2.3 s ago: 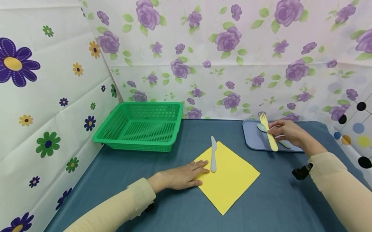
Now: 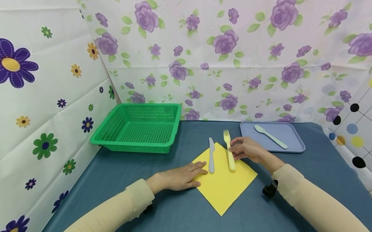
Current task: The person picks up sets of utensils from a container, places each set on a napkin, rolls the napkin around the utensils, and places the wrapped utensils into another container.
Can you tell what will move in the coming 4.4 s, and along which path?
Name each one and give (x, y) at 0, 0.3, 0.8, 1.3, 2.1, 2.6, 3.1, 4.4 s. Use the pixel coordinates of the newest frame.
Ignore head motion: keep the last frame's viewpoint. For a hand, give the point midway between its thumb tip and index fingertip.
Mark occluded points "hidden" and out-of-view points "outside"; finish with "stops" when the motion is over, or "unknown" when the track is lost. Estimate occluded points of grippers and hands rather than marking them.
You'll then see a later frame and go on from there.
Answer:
yellow plastic fork: (229, 150) (225, 152) (221, 153) (218, 155) stops
right hand: (226, 146) (222, 148) (217, 150) (215, 151) (213, 153) (214, 153) (214, 153) (220, 145)

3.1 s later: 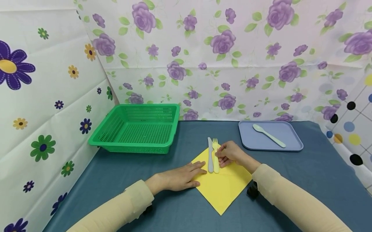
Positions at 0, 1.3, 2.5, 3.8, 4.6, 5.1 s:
right hand: (213, 153) (219, 144) (244, 128) (267, 125) (266, 129) (265, 134)

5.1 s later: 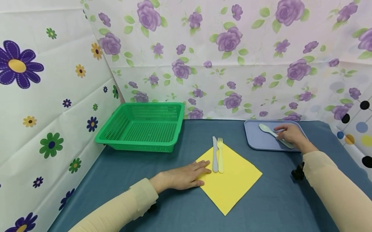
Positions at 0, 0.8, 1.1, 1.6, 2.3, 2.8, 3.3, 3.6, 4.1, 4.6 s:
pale green plastic spoon: (276, 135) (277, 133) (276, 131) (271, 132) (262, 134) (258, 134) (248, 137) (244, 139) (237, 143) (231, 147)
right hand: (272, 134) (272, 131) (270, 128) (266, 128) (257, 131) (253, 132) (243, 135) (239, 136) (233, 139) (228, 144)

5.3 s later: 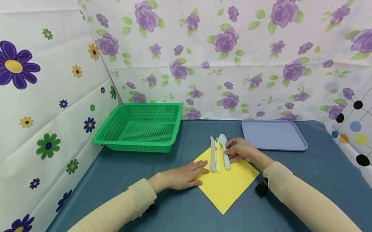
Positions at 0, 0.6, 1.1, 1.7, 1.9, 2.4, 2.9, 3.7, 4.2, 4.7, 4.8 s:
right hand: (221, 149) (220, 151) (220, 151) (221, 153) (221, 153) (221, 153) (227, 148) (230, 153) (228, 166) (228, 175) (229, 177)

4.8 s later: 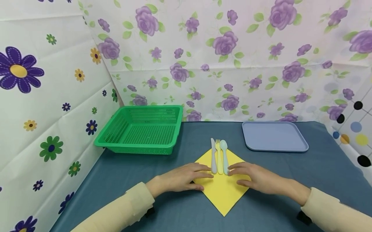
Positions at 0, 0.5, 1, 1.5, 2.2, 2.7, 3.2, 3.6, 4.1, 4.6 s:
yellow napkin: (223, 178) (223, 178) (223, 178) (223, 177) (223, 175) (223, 175) (222, 175) (222, 171) (221, 164) (221, 161)
left hand: (206, 182) (209, 189) (206, 190) (203, 189) (205, 181) (202, 187) (202, 186) (203, 176) (203, 163) (203, 158)
right hand: (229, 178) (231, 190) (231, 196) (231, 196) (230, 185) (230, 184) (230, 185) (231, 175) (231, 167) (233, 163)

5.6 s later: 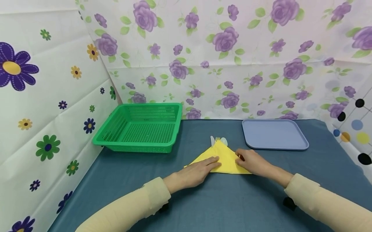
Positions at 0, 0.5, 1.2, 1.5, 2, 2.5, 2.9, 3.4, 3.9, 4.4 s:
left hand: (213, 166) (213, 165) (212, 164) (212, 164) (213, 165) (216, 162) (217, 161) (218, 160) (220, 159) (220, 158)
right hand: (231, 158) (222, 158) (220, 157) (219, 153) (224, 157) (224, 153) (227, 159) (231, 172) (230, 176) (236, 180)

